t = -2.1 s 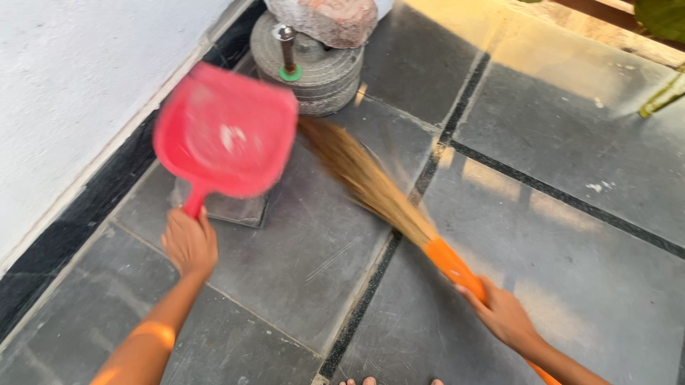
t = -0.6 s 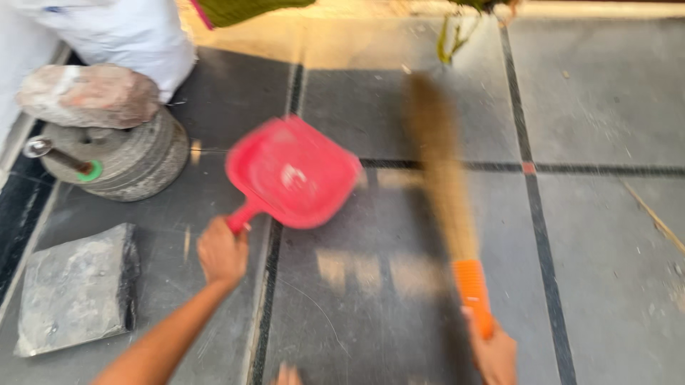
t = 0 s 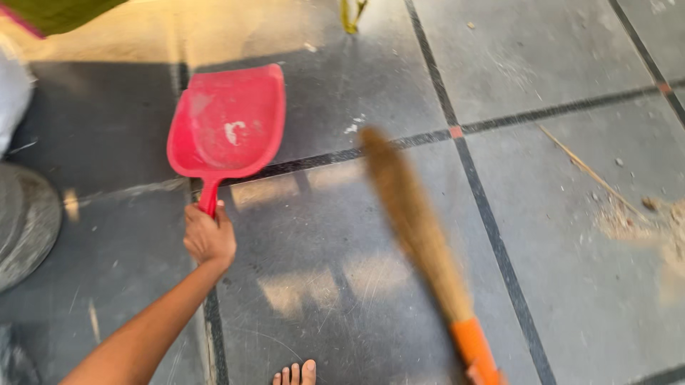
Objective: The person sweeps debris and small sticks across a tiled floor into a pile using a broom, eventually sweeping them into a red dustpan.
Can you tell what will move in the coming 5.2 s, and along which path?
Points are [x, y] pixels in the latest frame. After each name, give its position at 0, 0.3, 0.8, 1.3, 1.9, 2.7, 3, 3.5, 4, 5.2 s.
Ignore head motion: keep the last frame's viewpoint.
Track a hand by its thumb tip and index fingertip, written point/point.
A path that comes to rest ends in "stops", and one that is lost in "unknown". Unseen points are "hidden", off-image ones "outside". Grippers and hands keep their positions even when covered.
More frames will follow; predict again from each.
red plastic dustpan: [227, 128] [289, 132] [312, 170] [319, 182] [281, 171] [184, 216] [188, 213] [219, 177] [308, 152] [319, 123]
straw broom with orange handle: [462, 321] [473, 231] [410, 173] [418, 213] [373, 218] [256, 206] [340, 160] [479, 167] [367, 153] [516, 257]
left hand: [219, 202]/[200, 208] [269, 198]/[249, 200] [268, 237]/[257, 226] [284, 212]/[269, 171] [256, 208]/[236, 208] [170, 269]/[151, 272] [179, 269]/[149, 266] [210, 224]/[190, 226] [295, 186]/[276, 185] [311, 173]/[300, 175]
right hand: [458, 351]/[476, 348] [469, 281]/[485, 277] [429, 224]/[444, 206] [420, 241]/[434, 234] [365, 232]/[383, 231] [249, 216]/[277, 202] [330, 169]/[349, 168] [464, 169]/[484, 185] [362, 162]/[383, 158] [506, 265]/[525, 275]

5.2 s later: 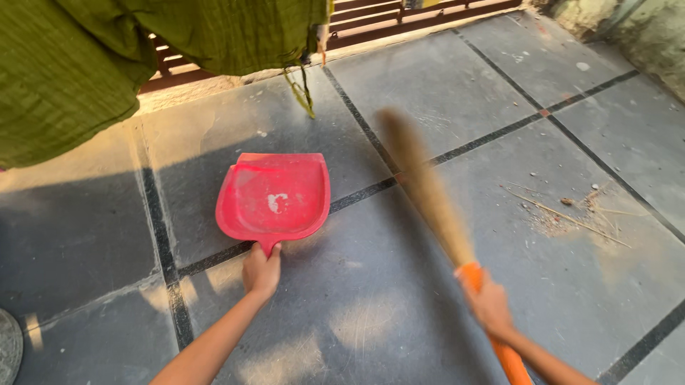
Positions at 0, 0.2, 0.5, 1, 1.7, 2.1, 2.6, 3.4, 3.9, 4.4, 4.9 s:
red plastic dustpan: [274, 199] [272, 201] [279, 210] [324, 193] [372, 206] [334, 194] [342, 183] [476, 169] stops
straw broom with orange handle: [467, 266] [448, 308] [509, 277] [482, 323] [522, 314] [539, 356] [580, 325] [638, 374] outside outside outside
left hand: [278, 244]/[267, 248] [273, 248]/[260, 250] [278, 257]/[272, 265] [315, 239]/[311, 245] [357, 243]/[346, 243] [320, 237]/[307, 231] [324, 215]/[309, 202] [434, 320]/[433, 306] [472, 353]/[466, 337] outside/[583, 347] outside
right hand: [460, 275]/[479, 280] [443, 316]/[461, 313] [500, 283]/[521, 286] [478, 331]/[494, 334] [514, 316]/[518, 329] [533, 360]/[549, 359] [568, 325]/[567, 344] [627, 377]/outside outside outside/[673, 321] outside

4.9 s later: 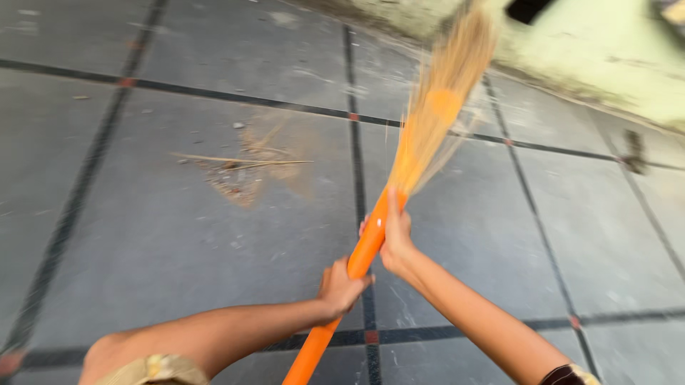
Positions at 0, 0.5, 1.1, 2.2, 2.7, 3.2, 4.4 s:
straw broom with orange handle: [395, 190] [380, 264] [259, 231] [262, 238] [256, 300] [215, 245] [290, 232]
pile of dust and grit: [252, 169] [252, 169] [239, 154] [250, 159] [250, 159] [207, 153] [211, 149]
long thin straw stick: [244, 160] [244, 160] [199, 142] [204, 149] [199, 154] [137, 136] [134, 138]
left hand: [372, 278]/[360, 273] [352, 308]/[324, 319] [247, 304]/[231, 316] [226, 313]/[202, 306] [216, 380]/[186, 365] [198, 328]/[173, 335] [267, 292]/[252, 305]
right hand: [394, 189]/[380, 207] [361, 266]/[359, 279] [235, 251]/[249, 254] [236, 259]/[243, 259] [227, 317]/[237, 325] [190, 271]/[202, 268] [275, 243]/[280, 250]

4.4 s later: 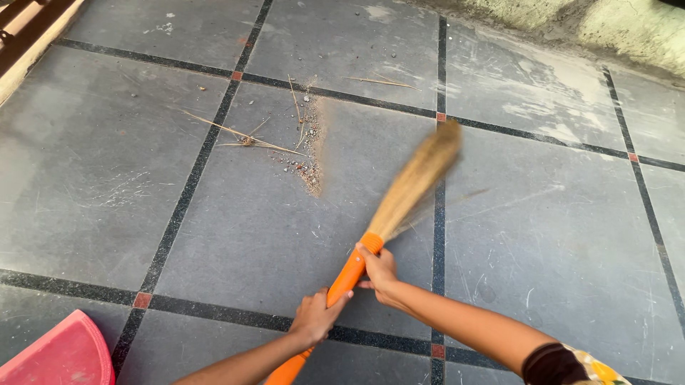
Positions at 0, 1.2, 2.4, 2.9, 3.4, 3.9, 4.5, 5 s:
straw broom with orange handle: [375, 235] [380, 216] [350, 226] [402, 219] [372, 218] [359, 219] [308, 217] [320, 245]
pile of dust and grit: [310, 150] [310, 150] [310, 150] [310, 150] [310, 150] [310, 150] [300, 138] [304, 146]
left hand: [351, 292]/[334, 300] [358, 281]/[351, 297] [345, 286]/[345, 310] [366, 273]/[345, 268] [344, 270]/[321, 270] [316, 261]/[312, 238] [293, 268]/[276, 261] [298, 293]/[280, 277]
right hand: [359, 244]/[361, 251] [364, 228]/[373, 227] [337, 238]/[348, 235] [394, 223]/[396, 229] [351, 222]/[364, 227] [339, 213]/[357, 223] [290, 226]/[309, 223] [300, 249]/[325, 253]

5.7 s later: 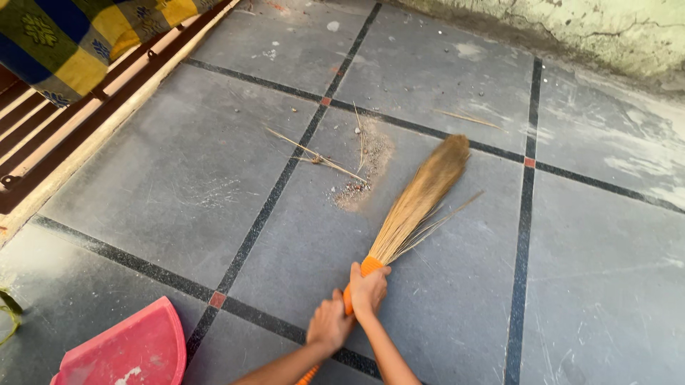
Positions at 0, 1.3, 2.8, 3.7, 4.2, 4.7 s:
straw broom with orange handle: [376, 260] [374, 297] [430, 229] [484, 213] [682, 238] [614, 210]
pile of dust and grit: [366, 169] [328, 162] [345, 152] stops
long thin straw stick: [316, 155] [300, 154] [314, 147] stops
left hand: [356, 310]/[339, 300] [355, 357]/[337, 341] [434, 286]/[414, 278] [476, 268]/[457, 259] [680, 288]/[640, 287] [603, 244]/[578, 235]
right hand: [355, 262]/[379, 269] [353, 303]/[378, 306] [412, 239]/[437, 238] [462, 219]/[489, 221] [641, 249]/[653, 258] [583, 216]/[587, 219]

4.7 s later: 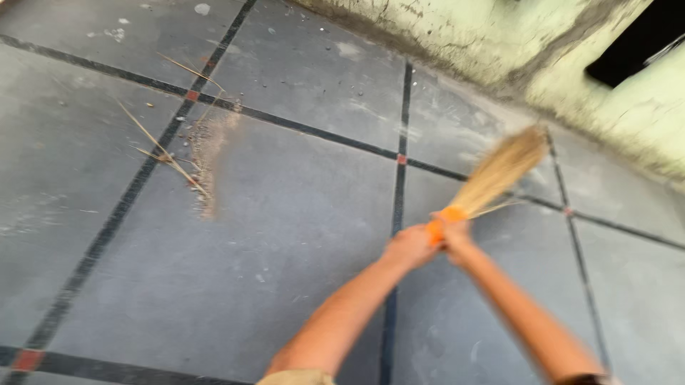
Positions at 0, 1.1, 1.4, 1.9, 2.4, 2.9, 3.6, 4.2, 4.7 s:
straw broom with orange handle: [455, 212] [431, 197] [390, 182] [424, 185] [445, 174] [437, 159] [429, 167] [390, 143] [420, 169]
left hand: [445, 245]/[429, 237] [420, 220]/[406, 218] [397, 213]/[382, 218] [416, 217]/[401, 217] [443, 198]/[428, 200] [427, 184]/[413, 183] [424, 190]/[409, 190] [392, 180]/[374, 177] [413, 193]/[398, 191]
right hand: [435, 218]/[440, 220] [414, 199]/[434, 207] [375, 194]/[391, 193] [407, 191]/[424, 196] [427, 180]/[436, 185] [421, 162]/[431, 169] [411, 172]/[427, 178] [376, 152]/[392, 152] [405, 175]/[420, 182]

